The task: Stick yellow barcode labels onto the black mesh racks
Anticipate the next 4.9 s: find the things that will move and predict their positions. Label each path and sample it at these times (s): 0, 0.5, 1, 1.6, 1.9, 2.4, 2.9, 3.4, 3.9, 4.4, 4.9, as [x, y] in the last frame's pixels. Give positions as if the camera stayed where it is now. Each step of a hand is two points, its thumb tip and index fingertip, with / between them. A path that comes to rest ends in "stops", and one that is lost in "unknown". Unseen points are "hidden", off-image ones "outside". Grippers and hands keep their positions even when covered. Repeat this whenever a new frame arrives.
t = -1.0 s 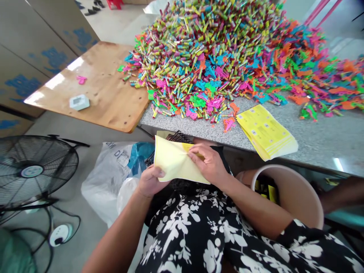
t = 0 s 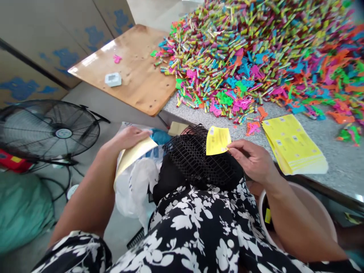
pale yellow backing sheet: [135, 154] [147, 186] [150, 190] [153, 189] [155, 190] [156, 189] [155, 189] [158, 191] [161, 192] [161, 194] [162, 195]
yellow barcode label: [218, 141] [183, 159] [182, 161] [184, 161] stops
left hand: [148, 131]/[141, 138] [163, 163]/[166, 162] [173, 162]/[171, 164] [176, 159]/[172, 164] [179, 163]/[175, 164] [176, 159]/[174, 162] stops
right hand: [230, 151]/[227, 149] [194, 164]/[190, 166] [193, 164]/[191, 166] [193, 164]/[192, 166] [194, 164]/[192, 166] [194, 164]/[193, 166] [194, 165]/[193, 167] stops

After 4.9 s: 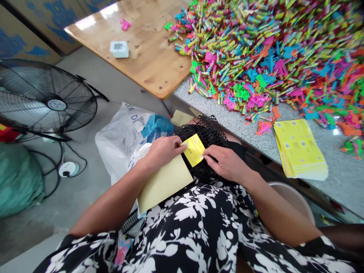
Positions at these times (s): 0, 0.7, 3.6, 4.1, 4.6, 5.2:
sheet of yellow barcode labels: [299, 146] [299, 146] [314, 135] [314, 135] [311, 134] [322, 137]
left hand: [185, 146]/[178, 149] [186, 146]/[175, 142] [193, 116]/[189, 117] unknown
right hand: [206, 158]/[203, 159] [206, 156]/[209, 160] [285, 155]/[297, 150] [295, 154]/[289, 152] [282, 146]/[293, 142] [297, 148]/[289, 150]

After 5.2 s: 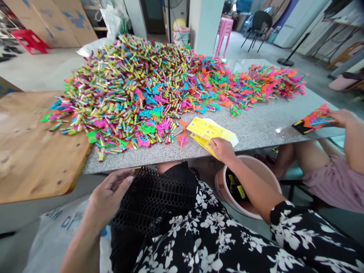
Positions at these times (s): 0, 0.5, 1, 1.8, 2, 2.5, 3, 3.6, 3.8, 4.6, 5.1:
sheet of yellow barcode labels: [208, 132] [201, 135] [201, 139] [164, 168] [159, 177] [148, 187] [146, 194] [150, 202] [150, 211] [140, 207] [138, 216]
yellow barcode label: hidden hidden hidden [173, 145] [167, 152] [161, 158] [154, 165] [156, 177] [157, 190] [157, 192] [154, 197]
yellow barcode label: hidden hidden hidden [180, 179] [178, 187] [171, 193] [165, 200] [170, 210] [168, 213] [157, 217] [157, 222]
left hand: [135, 176]/[133, 172] [165, 154]/[166, 152] [186, 132]/[182, 138] [152, 162]/[136, 146] [146, 192]/[120, 160] [126, 205]/[132, 198] [125, 202]/[112, 174] [137, 218]/[149, 200] [136, 224]/[149, 203] [143, 222]/[152, 201] [141, 226]/[152, 206]
right hand: [211, 142]/[210, 145] [205, 149]/[206, 151] [209, 142]/[209, 145] [177, 173]/[180, 142] [174, 174]/[173, 148] [167, 183]/[163, 172] [163, 186]/[159, 174] [156, 199]/[156, 182] [154, 201]/[152, 195] [151, 206]/[148, 194] [150, 207]/[148, 201]

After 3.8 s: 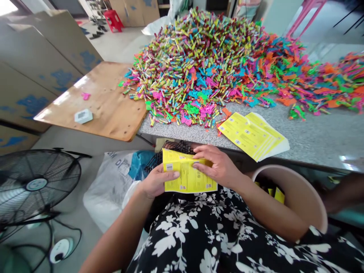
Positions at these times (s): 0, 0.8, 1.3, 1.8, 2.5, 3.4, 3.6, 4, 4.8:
sheet of yellow barcode labels: [189, 171] [183, 166] [181, 171] [182, 173] [182, 176] [125, 153] [124, 154] [155, 129] [163, 137]
yellow barcode label: [197, 158] [198, 159] [196, 162] [197, 167] [199, 165] [223, 125] [195, 151] [190, 163] [192, 165]
yellow barcode label: [204, 179] [195, 179] [194, 182] [197, 180] [196, 182] hidden hidden hidden hidden
left hand: [179, 176]/[188, 166] [185, 177]/[191, 166] [183, 179]/[190, 169] [184, 185]/[191, 173] [182, 190]/[190, 180] [127, 156]/[130, 154] [138, 159]/[135, 151] [174, 156]/[163, 140] [185, 160]/[175, 141]
right hand: [194, 166]/[192, 161] [192, 168]/[190, 159] [192, 168]/[190, 163] [194, 164]/[193, 168] [194, 165]/[193, 168] [222, 135]/[222, 137] [207, 158]/[204, 156] [200, 175]/[194, 172] [202, 178]/[196, 174]

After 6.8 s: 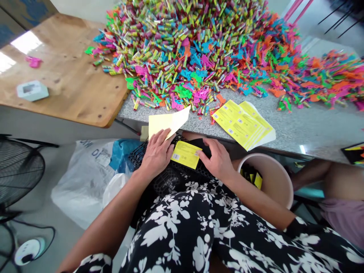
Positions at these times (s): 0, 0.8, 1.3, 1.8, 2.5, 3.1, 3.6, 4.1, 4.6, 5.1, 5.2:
sheet of yellow barcode labels: [168, 123] [173, 123] [177, 124] [177, 124] [176, 125] [177, 125] [176, 125] [175, 125] [176, 123] stops
yellow barcode label: [186, 155] [186, 160] [186, 162] [185, 162] [192, 157] [191, 160] [191, 158] [193, 155] [192, 155] [194, 154] [195, 154]
left hand: [173, 146]/[177, 135] [178, 164]/[178, 139] [180, 165]/[182, 141] [181, 165]/[182, 140] [182, 166]/[182, 140] [182, 166]/[182, 140] [182, 166]/[183, 140] [182, 154]/[182, 140] stops
right hand: [200, 151]/[201, 144] [202, 157]/[199, 156] [202, 164]/[198, 161] [199, 159]/[195, 160] [200, 151]/[203, 154] [200, 153]/[202, 155] [200, 153]/[202, 155] [199, 153]/[202, 153] [202, 154]/[198, 142] [195, 176]/[203, 149] [198, 177]/[206, 150]

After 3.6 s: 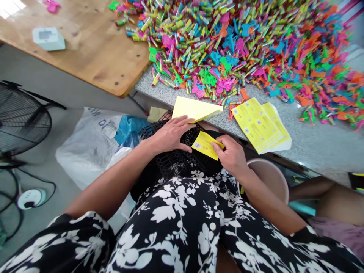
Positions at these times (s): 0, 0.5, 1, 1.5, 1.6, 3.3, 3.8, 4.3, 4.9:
sheet of yellow barcode labels: [195, 109] [194, 109] [194, 107] [194, 106] [195, 106] [203, 111] [217, 148] [205, 130] [210, 133]
yellow barcode label: [207, 146] [209, 143] [208, 143] [209, 143] [210, 143] [265, 181] [274, 180] [289, 179] [289, 179]
yellow barcode label: hidden hidden hidden hidden hidden [207, 131] [238, 151] [220, 112] [224, 119]
black mesh rack: [189, 159] [189, 159] [189, 159] [189, 159] [189, 159] [267, 178] [347, 183] stops
left hand: [191, 153]/[197, 127] [194, 141]/[196, 126] [194, 142]/[195, 125] [194, 141]/[195, 125] [194, 141]/[195, 125] [188, 121]/[181, 94] [188, 113]/[190, 86] [197, 123]/[186, 122] [206, 125]/[193, 128]
right hand: [213, 143]/[215, 146] [212, 144]/[214, 144] [216, 145]/[215, 131] [202, 166]/[217, 141] [204, 167]/[220, 142] [258, 172]/[270, 161] [227, 139]/[223, 140] [206, 126]/[213, 119] [222, 118]/[217, 122]

